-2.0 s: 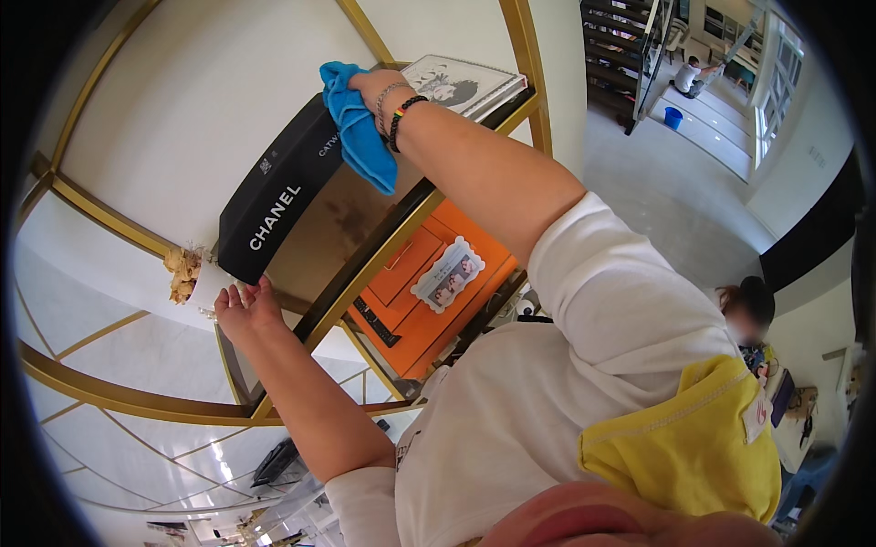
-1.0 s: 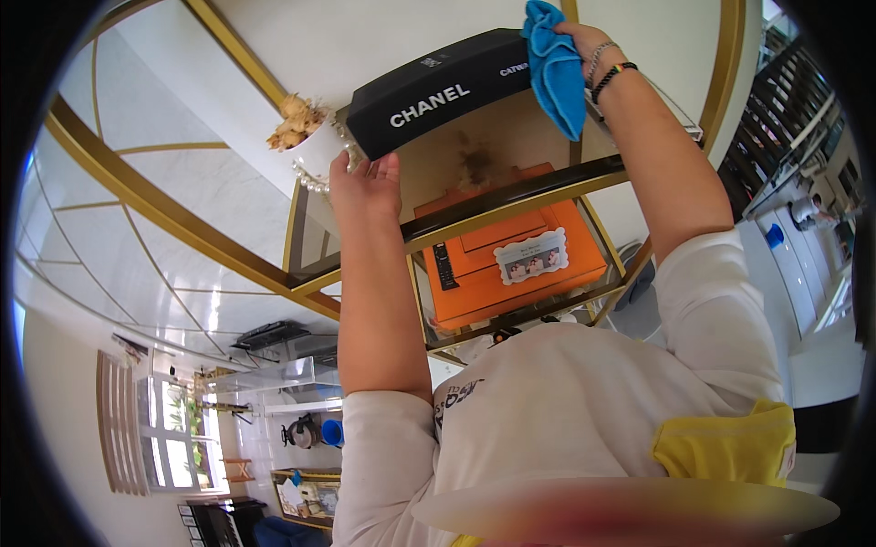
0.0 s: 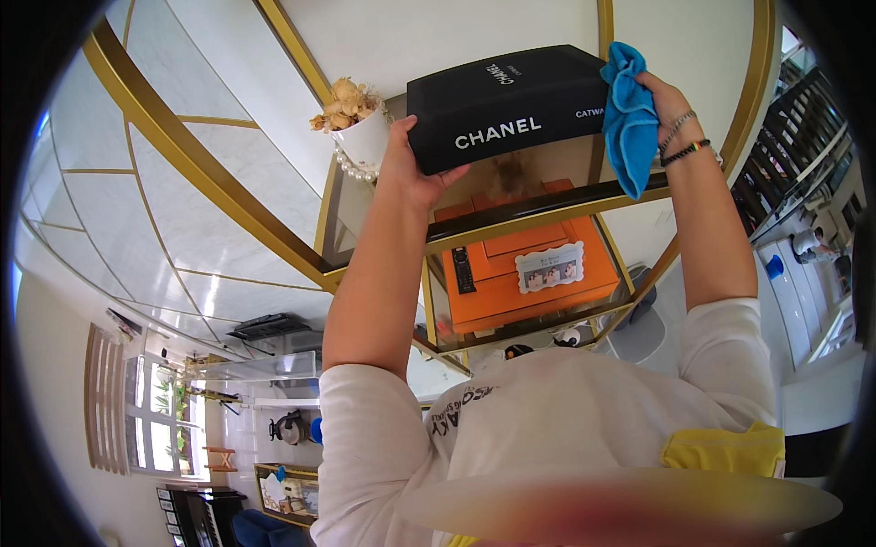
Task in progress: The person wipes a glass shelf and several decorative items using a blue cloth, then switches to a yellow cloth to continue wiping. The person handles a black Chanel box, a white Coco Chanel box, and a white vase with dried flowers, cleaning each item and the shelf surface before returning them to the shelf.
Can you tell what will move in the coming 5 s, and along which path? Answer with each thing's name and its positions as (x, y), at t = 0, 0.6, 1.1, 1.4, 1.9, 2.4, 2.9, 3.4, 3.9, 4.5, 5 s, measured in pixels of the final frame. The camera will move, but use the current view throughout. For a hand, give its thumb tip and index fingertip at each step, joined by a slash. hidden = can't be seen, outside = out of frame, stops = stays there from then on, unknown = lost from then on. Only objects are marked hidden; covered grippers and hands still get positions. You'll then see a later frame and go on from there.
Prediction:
black Chanel book-style box: (506, 107) (530, 173) (524, 222) (523, 234) (552, 282) (608, 330) (540, 342) (486, 344) (464, 387) (489, 366) (494, 363)
blue cloth: (628, 118) (696, 240) (671, 300) (672, 308) (674, 346) (666, 419) (624, 412) (584, 371) (542, 351) (555, 322) (554, 309)
left hand: (411, 114)/(435, 119) (408, 236)/(443, 217) (413, 327)/(438, 281) (400, 316)/(442, 270) (457, 307)/(469, 263) (520, 364)/(530, 290) (455, 304)/(480, 284) (393, 359)/(416, 344) (406, 435)/(416, 416) (442, 409)/(448, 395) (454, 408)/(460, 396)
right hand: (629, 71)/(615, 78) (722, 211)/(705, 187) (701, 278)/(684, 248) (693, 262)/(676, 226) (701, 311)/(687, 314) (689, 384)/(680, 382) (635, 385)/(626, 361) (580, 347)/(565, 328) (523, 333)/(506, 331) (535, 308)/(530, 314) (531, 296)/(528, 300)

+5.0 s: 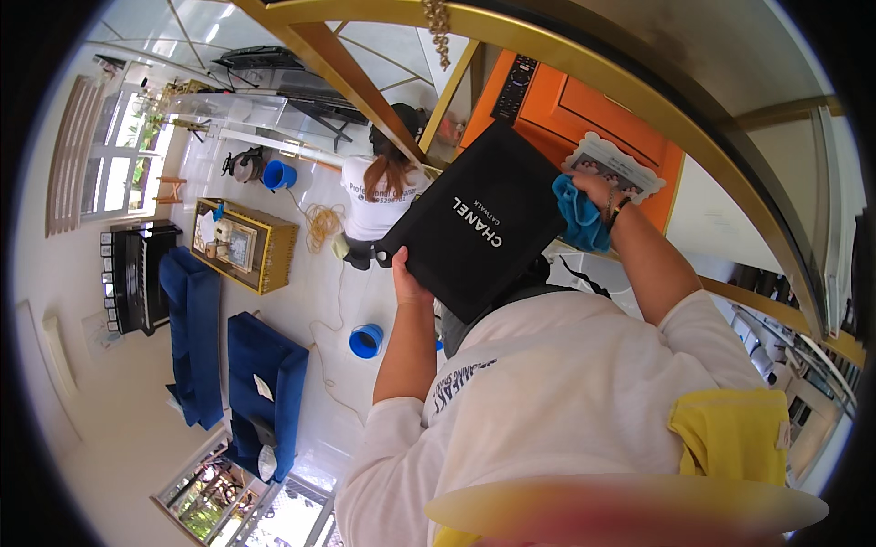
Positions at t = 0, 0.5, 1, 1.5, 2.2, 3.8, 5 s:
black Chanel book-style box: (479, 222) (489, 224) (498, 219) (495, 205) (494, 215) (494, 209) (494, 205)
blue cloth: (580, 213) (588, 200) (590, 198) (473, 270) (481, 225) (490, 252) (489, 265)
left hand: (404, 246)/(419, 232) (418, 251)/(434, 234) (431, 254)/(433, 241) (427, 253)/(442, 241) (425, 249)/(438, 233) stops
right hand: (568, 180)/(562, 181) (580, 174)/(569, 170) (584, 171)/(575, 167) (498, 302)/(467, 269) (505, 268)/(488, 243) (524, 261)/(502, 246) (508, 295)/(503, 278)

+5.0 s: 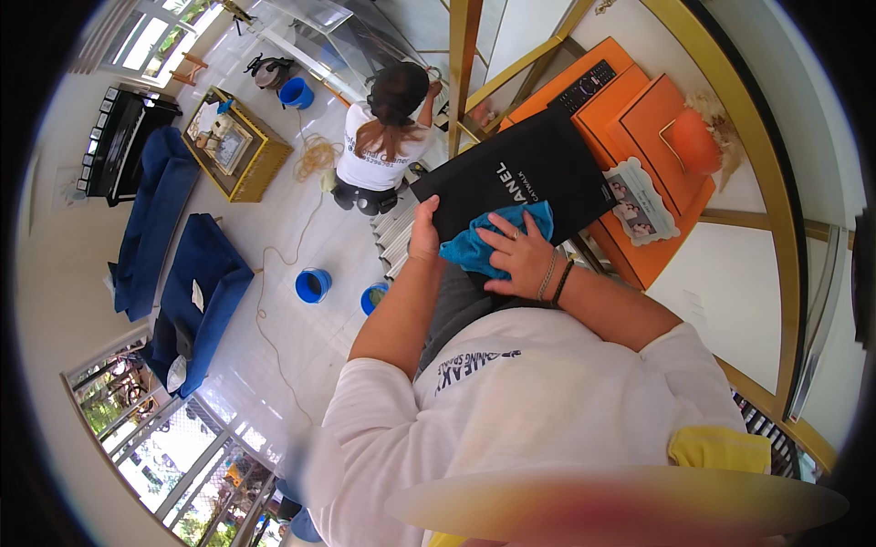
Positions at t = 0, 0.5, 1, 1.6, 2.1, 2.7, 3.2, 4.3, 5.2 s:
black Chanel book-style box: (517, 185) (507, 207) (507, 209) (503, 207) (510, 196) (510, 193) (503, 201) (515, 190) (510, 186)
blue cloth: (493, 238) (519, 136) (543, 126) (544, 124) (554, 217) (562, 220) (504, 172) (583, 286) (832, 299)
left hand: (433, 197)/(449, 189) (434, 200)/(442, 194) (435, 200)/(447, 191) (433, 196)/(448, 189) (433, 194)/(448, 186) (432, 191)/(449, 181) (432, 186)/(450, 181) (432, 187)/(444, 180) (427, 180)/(447, 173)
right hand: (499, 275)/(501, 256) (508, 148)/(507, 127) (538, 142)/(538, 115) (552, 138)/(553, 112) (550, 246)/(548, 212) (561, 251)/(558, 218) (508, 180)/(501, 149) (613, 294)/(592, 281) unknown

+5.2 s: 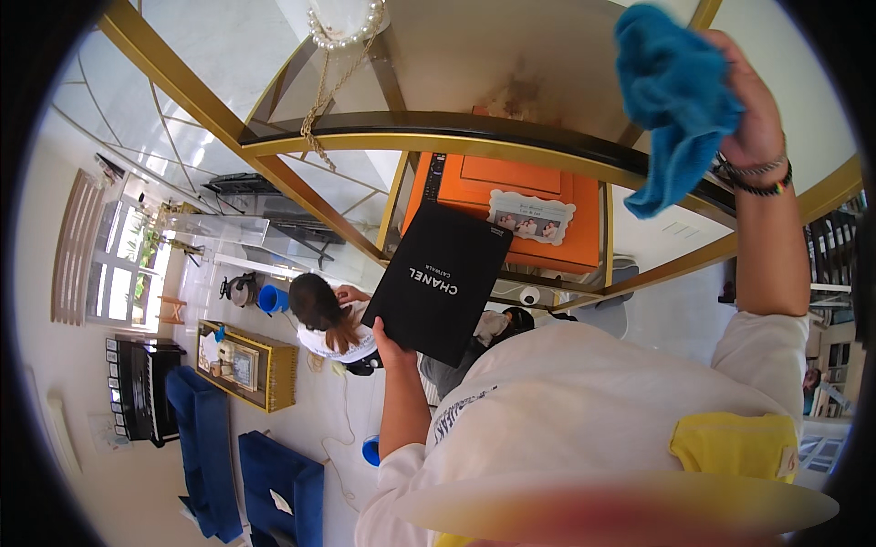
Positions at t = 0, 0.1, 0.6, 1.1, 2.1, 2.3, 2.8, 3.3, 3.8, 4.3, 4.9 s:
blue cloth: (671, 103) (639, 131) (625, 124) (640, 64) outside outside (476, 23) (591, 109) (555, 52) (588, 18) (507, 47)
right hand: (725, 84)/(689, 50) (681, 96)/(655, 57) (669, 170)/(622, 108) (651, 70)/(609, 34) outside outside (493, 23)/(440, 23) (606, 50)/(548, 34) (532, 82)/(511, 39) (563, 19)/(568, 1) (516, 100)/(487, 47)

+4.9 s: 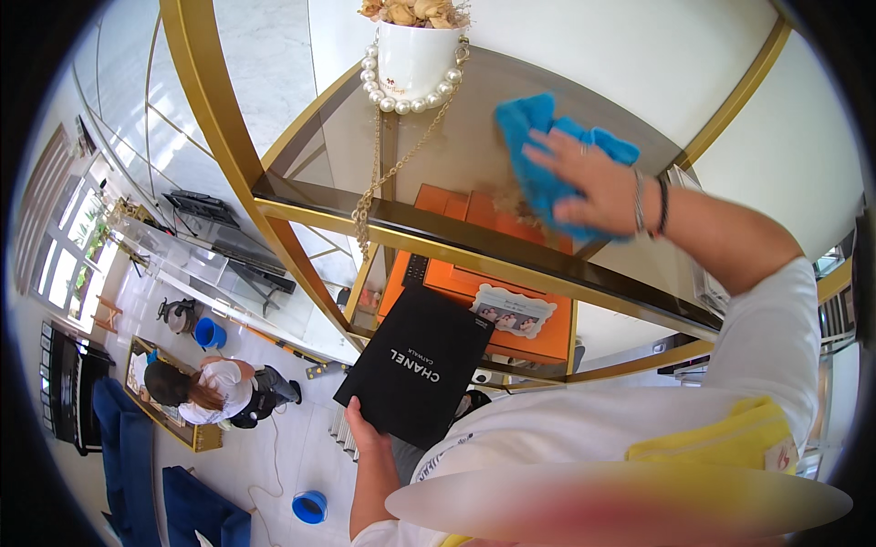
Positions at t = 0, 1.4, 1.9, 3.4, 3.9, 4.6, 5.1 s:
blue cloth: (558, 161) (487, 176) (661, 263) (581, 330) (560, 321) (556, 336) (556, 336)
pale yellow cloth: hidden hidden hidden hidden hidden (575, 446) (635, 435)
left hand: (355, 398)/(359, 390) (352, 393)/(363, 379) (339, 386)/(352, 372) stops
right hand: (558, 218)/(534, 152) (432, 225)/(425, 162) (569, 308)/(564, 249) (583, 308)/(583, 311) (533, 350)/(530, 339) (583, 447)/(577, 464) (645, 431)/(653, 424)

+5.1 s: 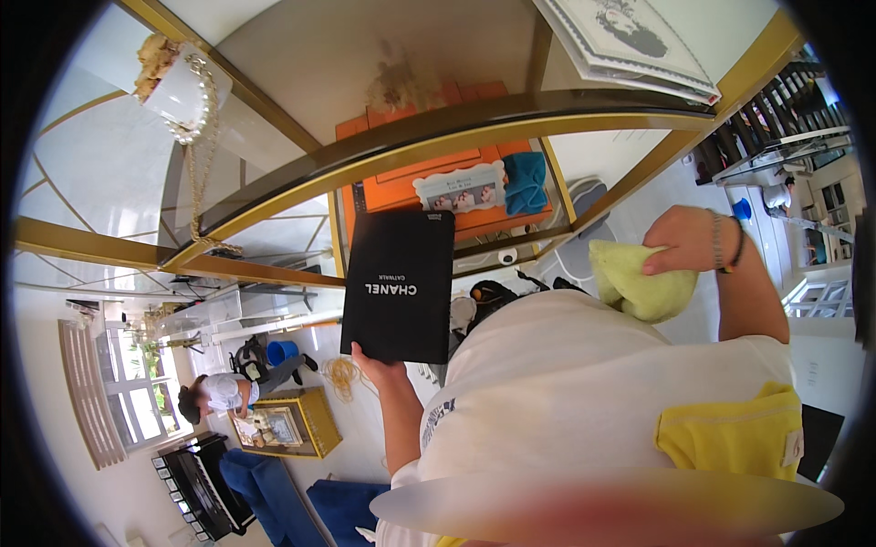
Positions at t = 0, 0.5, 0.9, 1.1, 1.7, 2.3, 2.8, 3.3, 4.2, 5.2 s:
pale yellow cloth: (641, 280) (505, 84) (529, 104) (514, 51) outside (557, 132) outside (359, 8) (387, 41) (398, 53)
left hand: (352, 343)/(362, 323) (357, 340)/(365, 320) (359, 343)/(368, 324) (361, 345)/(369, 325) (365, 344)/(374, 326) (361, 344)/(372, 324) (369, 345)/(377, 328) (373, 345)/(382, 330) stops
right hand: (649, 274)/(661, 260) outside (528, 53)/(470, 16) outside outside (554, 86)/(467, 64) outside (288, 4)/(278, 8) (331, 42)/(289, 50) (336, 48)/(291, 52)

